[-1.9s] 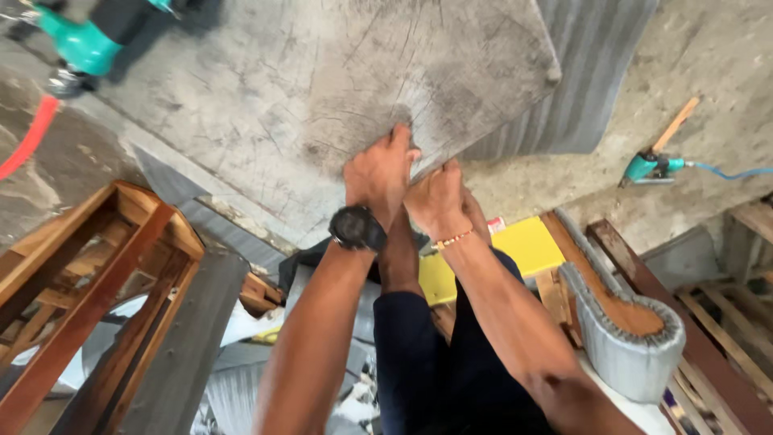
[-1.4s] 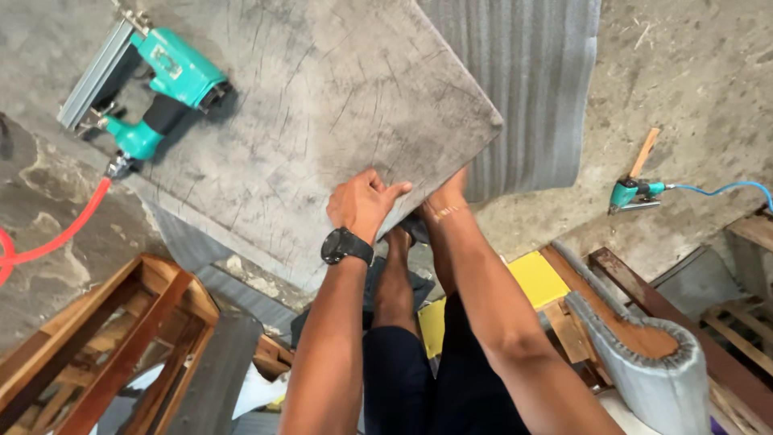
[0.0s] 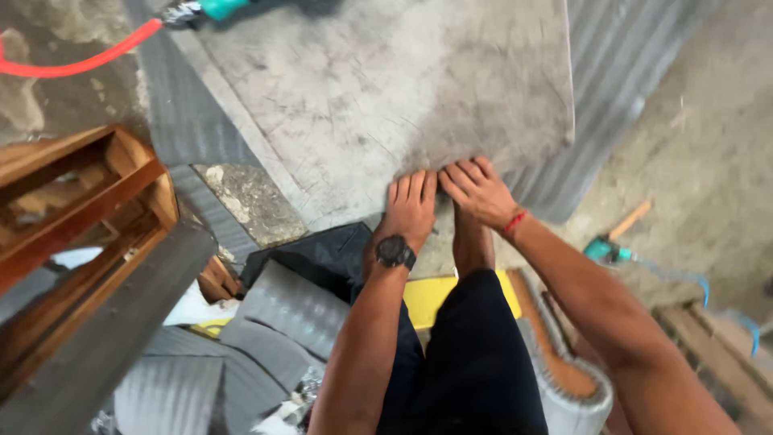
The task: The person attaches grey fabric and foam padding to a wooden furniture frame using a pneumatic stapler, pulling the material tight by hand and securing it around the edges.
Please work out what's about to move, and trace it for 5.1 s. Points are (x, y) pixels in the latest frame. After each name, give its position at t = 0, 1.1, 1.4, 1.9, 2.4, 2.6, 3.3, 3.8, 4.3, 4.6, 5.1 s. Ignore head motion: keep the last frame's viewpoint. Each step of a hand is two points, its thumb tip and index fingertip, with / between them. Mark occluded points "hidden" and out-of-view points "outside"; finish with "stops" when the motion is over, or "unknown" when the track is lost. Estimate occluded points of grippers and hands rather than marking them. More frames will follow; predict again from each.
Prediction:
grey upholstery fabric: (393, 91) (397, 53) (391, 42) (373, 24) (331, 58) (310, 82) (289, 88) (283, 96) (289, 98) (292, 104) (296, 95)
left hand: (426, 197)/(430, 173) (376, 151)/(386, 127) (400, 174)/(408, 144) (389, 190)/(390, 155) (370, 191)/(373, 164) (353, 238)/(349, 213) (320, 174)/(314, 195) (288, 222)/(281, 187) (287, 222)/(277, 189) (282, 189)/(280, 197) (309, 210)/(307, 206)
right hand: (455, 195)/(441, 175) (375, 162)/(336, 141) (379, 156)/(345, 140) (365, 149)/(327, 136) (379, 145)/(347, 155) (383, 133)/(349, 146) (373, 147)/(339, 165) (391, 163)/(319, 184) (379, 157)/(316, 182) (374, 167)/(321, 177) (363, 138)/(309, 172)

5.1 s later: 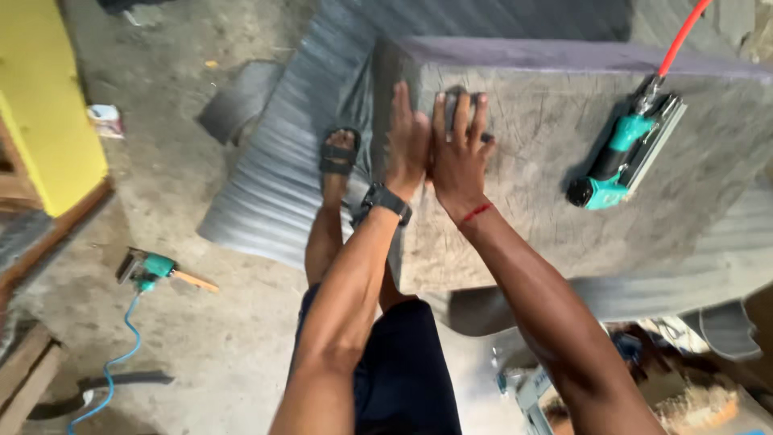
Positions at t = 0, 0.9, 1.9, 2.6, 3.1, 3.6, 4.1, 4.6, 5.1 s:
teal pneumatic stapler with red hose: (621, 155) (621, 155) (621, 155) (621, 155) (591, 165) (449, 170) (551, 134) (390, 230) (439, 215)
grey upholstery fabric: (543, 181) (529, 192) (523, 198) (518, 184) (510, 204) (480, 193) (458, 189) (455, 183) (451, 189)
left hand: (429, 101)/(403, 62) (386, 185)/(380, 167) (395, 246)/(389, 216) (393, 225)/(384, 197) (547, 159)/(583, 168) (416, 164)/(438, 135) (517, 111)/(540, 97) (324, 223)/(290, 209) (416, 205)/(391, 195)
right hand: (433, 152)/(443, 96) (424, 201)/(436, 174) (420, 244)/(435, 217) (381, 242)/(408, 215) (365, 251)/(393, 221) (365, 228)/(397, 208) (369, 200)/(396, 182) (363, 198)/(393, 180) (354, 212)/(388, 200)

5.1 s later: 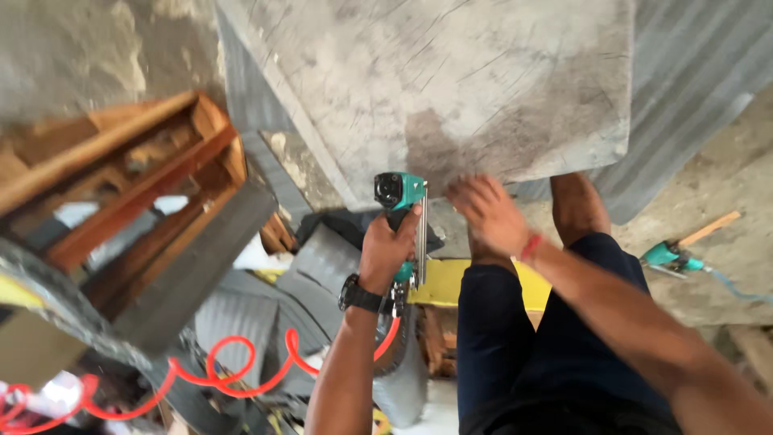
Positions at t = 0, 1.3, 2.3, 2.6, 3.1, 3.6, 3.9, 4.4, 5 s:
teal pneumatic stapler with red hose: (402, 224) (425, 208) (418, 197) (417, 202) (429, 204) (438, 204) (446, 198) (470, 200) (467, 198)
grey upholstery fabric: (447, 85) (404, 89) (394, 72) (396, 75) (400, 75) (399, 81) (408, 75) (408, 73) (410, 62)
left hand: (420, 209)/(413, 235) (415, 193)/(420, 217) (405, 173)/(409, 205) (404, 180)/(409, 208) (414, 181)/(420, 211) (423, 179)/(429, 209) (431, 175)/(435, 206) (451, 175)/(453, 206) (447, 175)/(451, 204)
right hand: (468, 218)/(448, 194) (476, 183)/(439, 160) (476, 175)/(448, 154) (481, 173)/(452, 155) (488, 171)/(460, 153) (488, 174)/(448, 154) (503, 167)/(480, 152) (507, 173)/(475, 152) (518, 165)/(492, 144)

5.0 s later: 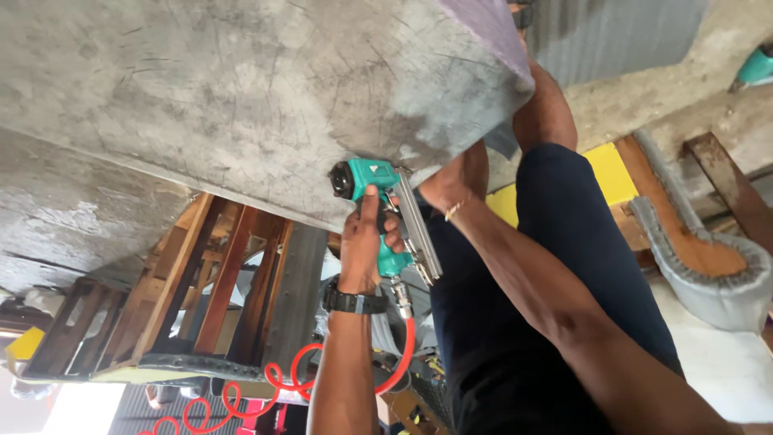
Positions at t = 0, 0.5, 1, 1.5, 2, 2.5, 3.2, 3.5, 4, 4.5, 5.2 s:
teal pneumatic stapler with red hose: (384, 213) (392, 209) (394, 213) (394, 209) (407, 195) (404, 199) (402, 198) (411, 191) (413, 188) (404, 192) (309, 158)
grey upholstery fabric: (296, 94) (294, 87) (295, 91) (289, 86) (289, 89) (285, 87) (283, 82) (284, 76) (277, 80) (277, 71) (343, 108)
left hand: (370, 188)/(395, 204) (381, 182)/(407, 197) (381, 180)/(409, 198) (386, 177)/(411, 199) (394, 164)/(424, 182) (390, 164)/(420, 186) (396, 160)/(426, 183) (405, 154)/(435, 175) (408, 147)/(437, 175) (387, 165)/(420, 184) (317, 185)/(270, 178)
right hand: (456, 113)/(421, 108) (460, 98)/(425, 90) (455, 101)/(422, 91) (455, 101)/(423, 89) (471, 91)/(444, 83) (477, 88)/(444, 84) (488, 84)/(448, 74) (478, 79)/(444, 68) (487, 75)/(451, 66) (501, 61)/(460, 56) (467, 152)/(441, 139)

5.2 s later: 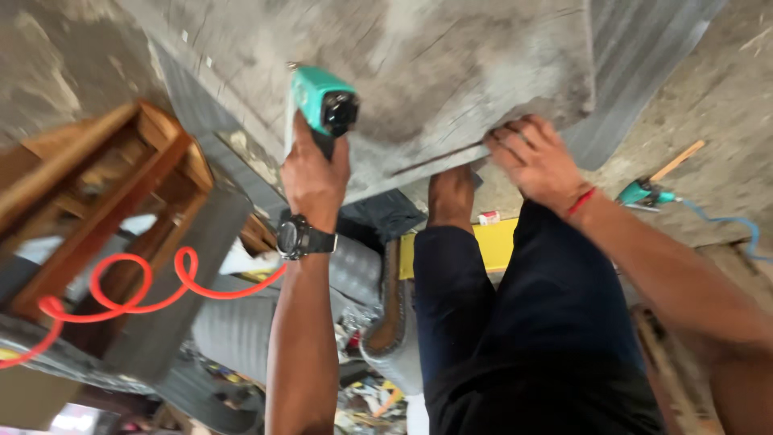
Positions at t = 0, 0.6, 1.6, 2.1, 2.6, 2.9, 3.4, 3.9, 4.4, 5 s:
teal pneumatic stapler with red hose: (316, 115) (335, 138) (480, 156) (483, 150) (321, 103) (312, 80) (325, 84) stops
grey upholstery fabric: (405, 73) (420, 70) (346, 56) (347, 45) (358, 40) (414, 70) (450, 97) (436, 109) (413, 93) (399, 104)
left hand: (340, 136)/(295, 105) (370, 157)/(321, 130) (461, 136)/(465, 172) (465, 129)/(469, 166) (346, 135)/(289, 102) (349, 113)/(303, 60) (342, 136)/(337, 104) (403, 173)/(402, 132) (393, 179)/(396, 141) (345, 193)/(358, 163)
right hand: (501, 160)/(488, 139) (459, 188)/(443, 169) (497, 122)/(481, 119) (501, 113)/(485, 113) (489, 184)/(484, 172) (494, 175)/(471, 146) (394, 214)/(372, 195) (398, 136)/(381, 121) (421, 160)/(404, 142) (417, 166)/(397, 142)

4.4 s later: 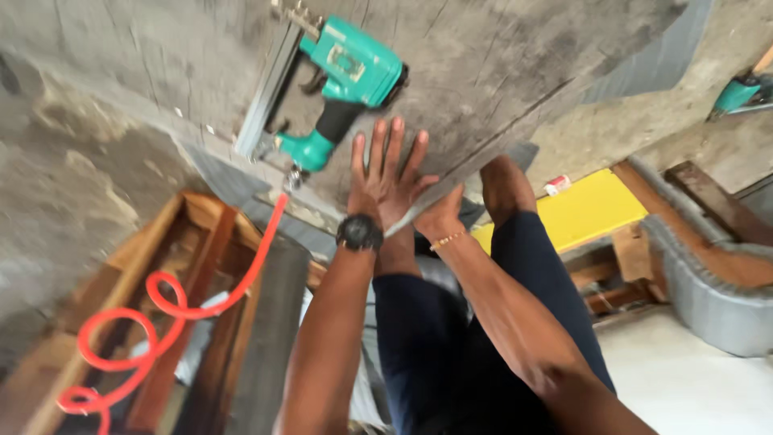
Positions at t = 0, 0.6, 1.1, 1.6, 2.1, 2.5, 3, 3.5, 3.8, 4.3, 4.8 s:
teal pneumatic stapler with red hose: (326, 94) (326, 94) (326, 94) (326, 94) (335, 261) (360, 263) (362, 261) (357, 252) (359, 260) (356, 257) (367, 250)
grey upholstery fabric: (423, 79) (412, 96) (389, 105) (381, 105) (330, 98) (332, 114) (326, 110) (320, 105) (316, 106) (312, 109) (319, 109)
left hand: (433, 179)/(423, 136) (386, 212)/(389, 176) (380, 220)/(350, 167) (360, 170)/(306, 134) (328, 252)/(336, 263) (349, 247)/(362, 271) (352, 240)/(367, 265) (350, 229)/(358, 251) (349, 234)/(358, 259) (350, 234)/(358, 260) (360, 228)/(373, 256)
right hand: (455, 148)/(431, 135) (454, 156)/(423, 138) (432, 153)/(405, 139) (419, 165)/(392, 149) (419, 164)/(394, 148) (415, 168)/(392, 152) (422, 169)/(397, 156) (423, 169)/(402, 148) (420, 179)/(395, 158) (425, 179)/(392, 160) (422, 172)/(392, 159)

